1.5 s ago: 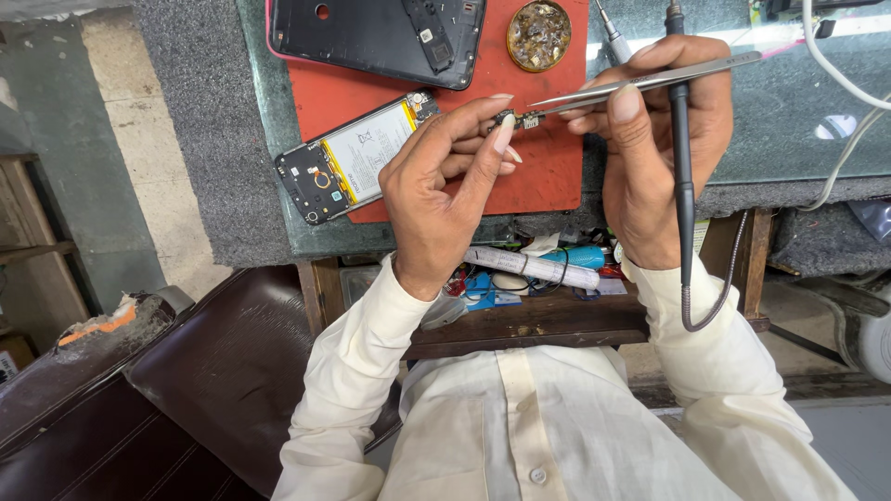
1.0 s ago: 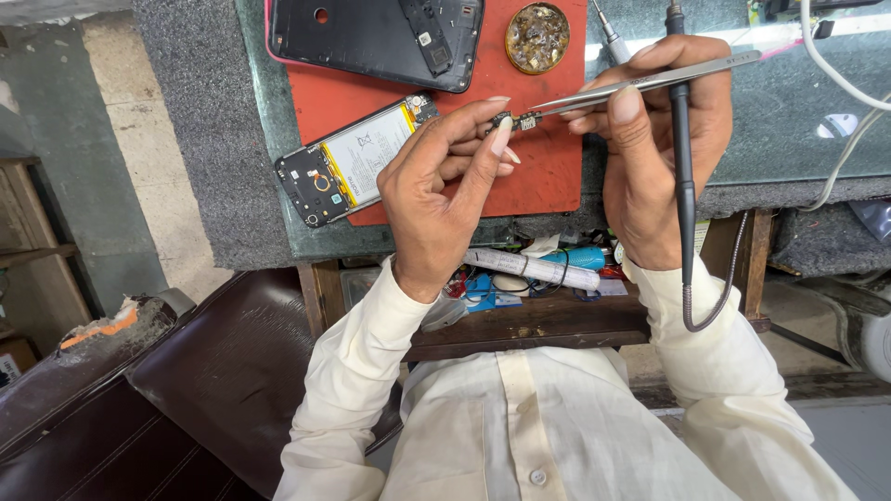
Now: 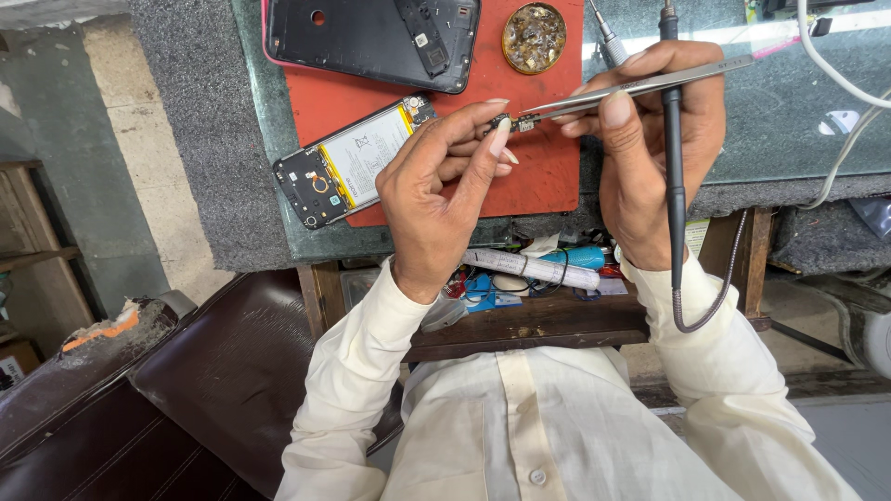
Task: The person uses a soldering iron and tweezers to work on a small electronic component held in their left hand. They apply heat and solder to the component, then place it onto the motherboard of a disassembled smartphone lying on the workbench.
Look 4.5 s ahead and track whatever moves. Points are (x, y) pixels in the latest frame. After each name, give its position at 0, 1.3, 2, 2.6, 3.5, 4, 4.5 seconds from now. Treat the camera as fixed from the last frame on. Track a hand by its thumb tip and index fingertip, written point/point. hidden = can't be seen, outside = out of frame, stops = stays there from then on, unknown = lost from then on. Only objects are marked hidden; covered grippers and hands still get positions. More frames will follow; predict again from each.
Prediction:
small circuit board with charging port: (514, 125) (517, 146) (518, 164) (539, 233) (490, 299) (446, 268) (441, 240)
long steel tweezers: (642, 85) (646, 104) (648, 118) (657, 203) (604, 294) (557, 256) (553, 228)
black soldering iron: (674, 142) (675, 167) (676, 185) (684, 263) (638, 348) (593, 310) (592, 284)
left hand: (503, 139)/(501, 105) (498, 160)/(499, 133) (504, 181)/(508, 157) (516, 247)/(521, 229) (477, 309)/(477, 281) (434, 283)/(433, 253) (422, 255)/(422, 223)
right hand: (617, 101)/(641, 79) (621, 113)/(641, 101) (629, 125)/(642, 119) (633, 206)/(648, 200) (584, 307)/(611, 274) (535, 273)/(565, 242) (527, 240)/(558, 211)

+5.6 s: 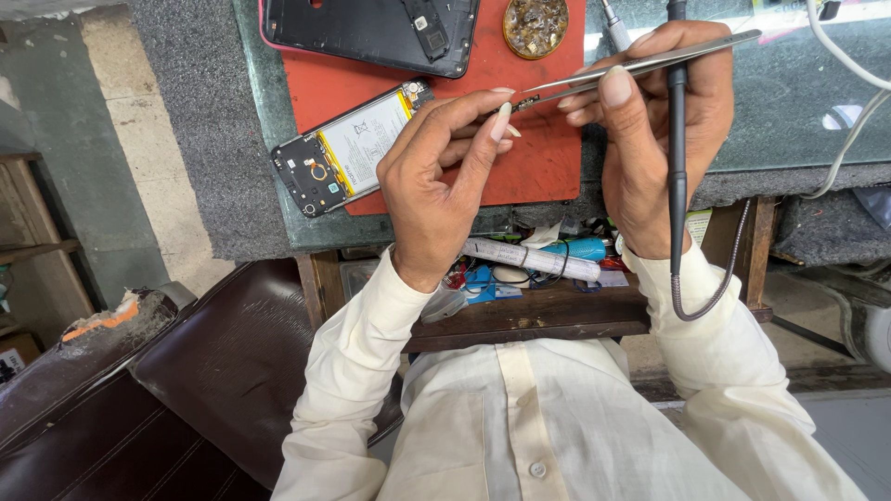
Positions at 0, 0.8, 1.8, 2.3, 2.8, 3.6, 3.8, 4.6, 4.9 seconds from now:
small circuit board with charging port: (518, 106) (527, 91) (536, 103) (516, 153) (520, 117) (503, 88) (460, 111) (362, 127) (344, 120)
long steel tweezers: (647, 64) (659, 44) (672, 61) (656, 119) (673, 80) (622, 31) (566, 49) stops
black soldering iron: (677, 134) (688, 117) (706, 132) (688, 187) (705, 151) (671, 76) (636, 111) (460, 204) (419, 191)
left hand: (490, 121)/(494, 91) (502, 113)/(507, 79) (510, 125)/(513, 85) (493, 174)/(494, 134) (501, 139)/(503, 97) (486, 102)/(493, 63) (453, 122)/(450, 90) (353, 130)/(345, 119) (337, 127)/(330, 114)
right hand: (607, 72)/(638, 56) (624, 59)/(651, 46) (635, 76)/(666, 55) (622, 135)/(652, 107) (636, 97)/(674, 70) (633, 12)/outside (609, 51)/(626, 5) (402, 162)/(408, 151) (376, 148)/(376, 138)

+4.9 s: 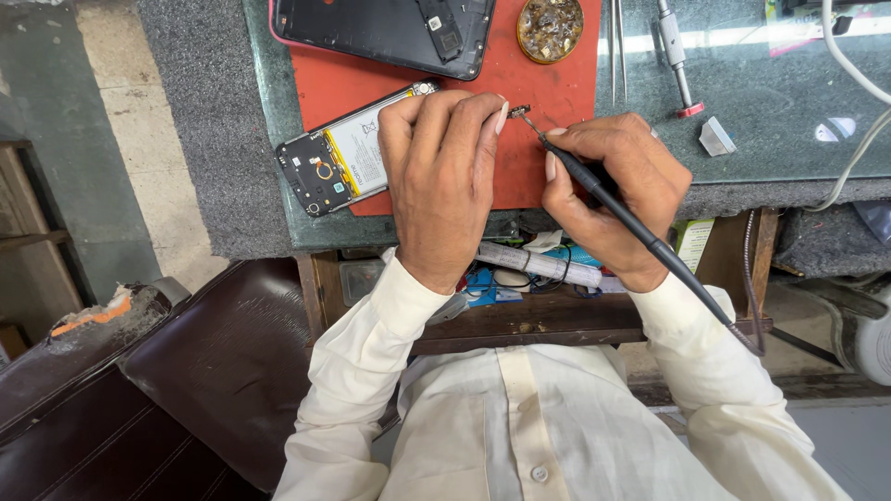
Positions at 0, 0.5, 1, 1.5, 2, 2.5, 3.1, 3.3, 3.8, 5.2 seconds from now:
small circuit board with charging port: (517, 111) (467, 105) (437, 96) (458, 101) (452, 104) (467, 99) (479, 121) (481, 131) (476, 137) (478, 180)
black soldering iron: (629, 220) (572, 198) (545, 189) (578, 206) (574, 209) (592, 206) (726, 242) (745, 248) (737, 253) (741, 298)
left hand: (501, 121)/(498, 102) (455, 114)/(450, 96) (425, 109)/(419, 90) (446, 115)/(440, 95) (441, 116)/(432, 95) (452, 111)/(447, 89) (467, 135)/(458, 112) (469, 144)/(460, 122) (460, 152)/(451, 129) (464, 190)/(454, 174)
right hand: (552, 153)/(567, 139) (501, 140)/(512, 129) (471, 132)/(481, 123) (497, 140)/(510, 132) (492, 142)/(504, 133) (506, 138)/(519, 128) (619, 163)/(628, 166) (630, 164)/(640, 166) (625, 173)/(629, 179) (621, 189)/(633, 214)

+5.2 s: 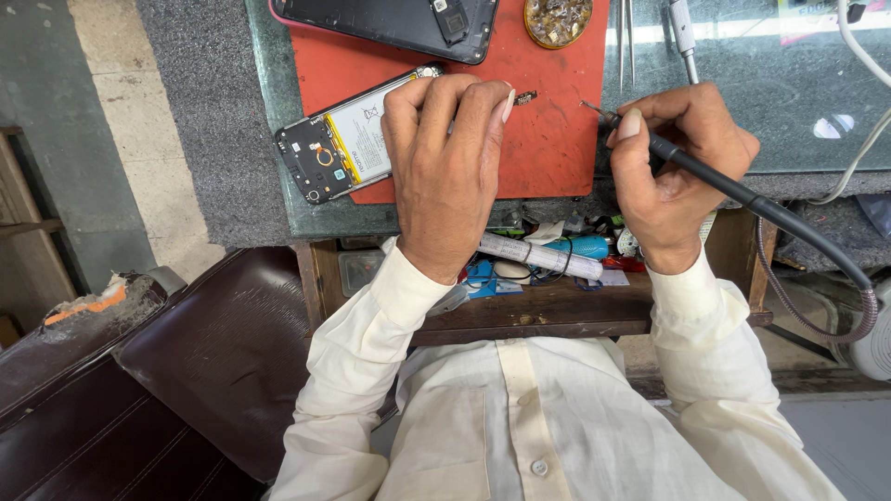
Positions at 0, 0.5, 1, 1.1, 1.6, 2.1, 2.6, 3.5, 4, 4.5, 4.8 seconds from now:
small circuit board with charging port: (522, 99) (519, 108) (514, 124) (513, 128) (518, 127) (542, 118) (554, 101) (503, 104) (468, 107) (469, 103) (479, 102)
black soldering iron: (724, 184) (715, 190) (713, 203) (711, 206) (710, 198) (748, 190) (765, 172) (657, 100) (614, 114) (617, 111) (632, 110)
left hand: (510, 109)/(505, 92) (507, 119)/(502, 102) (503, 136)/(498, 121) (501, 139)/(496, 124) (505, 139)/(500, 124) (531, 128)/(526, 112) (539, 114)/(536, 94) (491, 116)/(485, 94) (455, 119)/(447, 98) (457, 116)/(448, 94) (466, 116)/(458, 94)
right hand: (633, 105)/(642, 128) (630, 115)/(637, 137) (632, 126)/(637, 144) (631, 129)/(633, 147) (629, 122)/(630, 151) (669, 112)/(670, 128) (682, 98)/(683, 109) (590, 32)/(592, 6) (543, 45)/(540, 17) (547, 40)/(542, 11) (560, 35)/(558, 6)

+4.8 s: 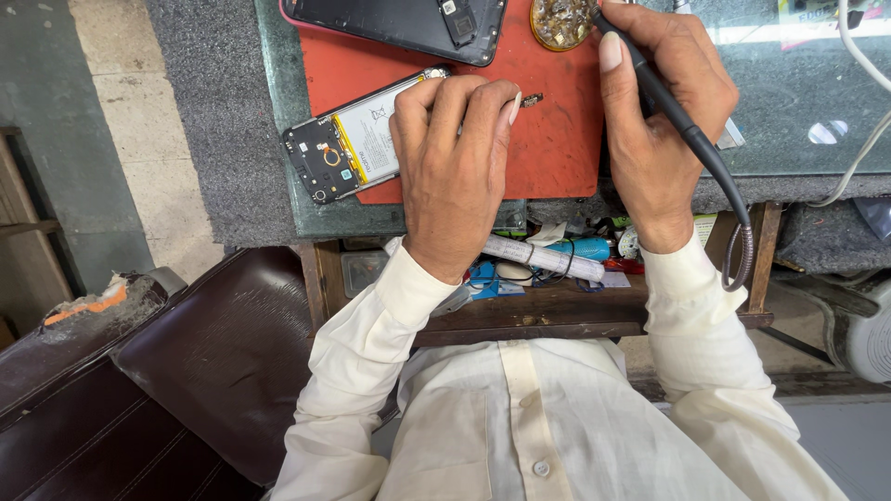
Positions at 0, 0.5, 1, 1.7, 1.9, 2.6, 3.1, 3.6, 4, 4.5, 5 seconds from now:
small circuit board with charging port: (529, 100) (551, 103) (539, 93) (542, 87) (544, 86) (548, 91) (559, 93) (562, 94) (567, 96) stops
black soldering iron: (672, 109) (698, 112) (656, 189) (654, 183) (656, 182) (660, 186) (668, 186) (672, 186) (675, 187) stops
left hand: (516, 113)/(511, 93) (537, 114)/(535, 93) (525, 104)/(525, 81) (528, 100)/(526, 75) (527, 104)/(529, 75) (529, 108)/(535, 80) (541, 110)/(544, 83) (545, 109)/(549, 81) (551, 111)/(554, 84) stops
right hand: (610, 41)/(609, 15) (636, 43)/(639, 15) (601, 144)/(601, 116) (591, 139)/(585, 109) (593, 139)/(585, 105) (596, 143)/(589, 109) (607, 143)/(600, 111) (611, 143)/(605, 111) (614, 145)/(609, 113) stops

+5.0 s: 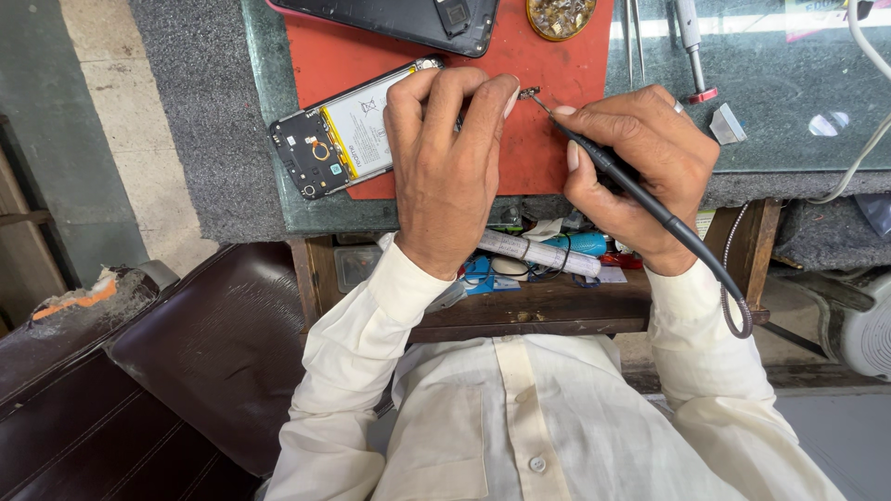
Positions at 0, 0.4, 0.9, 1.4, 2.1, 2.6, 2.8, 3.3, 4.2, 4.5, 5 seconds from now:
small circuit board with charging port: (526, 93) (526, 91) (532, 94) (540, 93) (550, 91) (557, 87) stops
black soldering iron: (635, 191) (638, 190) (643, 192) (648, 190) (658, 187) (666, 184) stops
left hand: (511, 109)/(512, 81) (511, 109)/(512, 81) (516, 109)/(517, 85) (523, 110)/(525, 83) (532, 107)/(535, 83) (539, 105)/(542, 80) (539, 105)/(542, 80) (541, 103)/(544, 78) (538, 110)/(549, 79) (532, 114)/(551, 81) (541, 105)/(548, 81)
right hand: (575, 145)/(567, 112) (577, 143)/(569, 113) (584, 145)/(576, 116) (588, 145)/(583, 113) (599, 143)/(595, 113) (606, 140)/(601, 110) (606, 140)/(601, 110) (608, 139)/(604, 109) (611, 137)/(607, 111) stops

